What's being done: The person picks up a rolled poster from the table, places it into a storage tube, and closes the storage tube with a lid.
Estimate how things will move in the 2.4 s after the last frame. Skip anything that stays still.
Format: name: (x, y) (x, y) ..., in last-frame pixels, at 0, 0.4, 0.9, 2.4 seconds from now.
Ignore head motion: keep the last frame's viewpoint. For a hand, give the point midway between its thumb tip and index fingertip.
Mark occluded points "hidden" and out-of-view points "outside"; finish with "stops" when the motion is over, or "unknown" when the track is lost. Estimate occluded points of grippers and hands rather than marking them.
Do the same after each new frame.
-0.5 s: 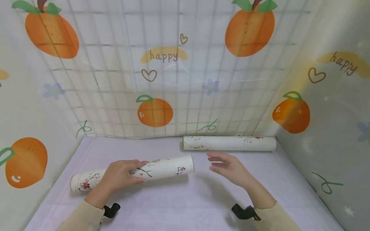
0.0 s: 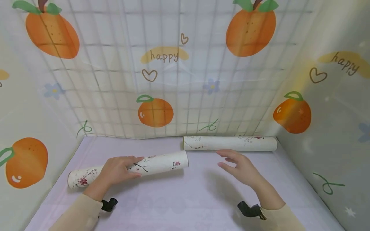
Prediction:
white floral storage tube: (128, 169) (126, 164) (124, 159) (128, 146)
left hand: (156, 165) (154, 159) (152, 154) (152, 144)
right hand: (228, 157) (234, 155) (245, 156) (261, 157)

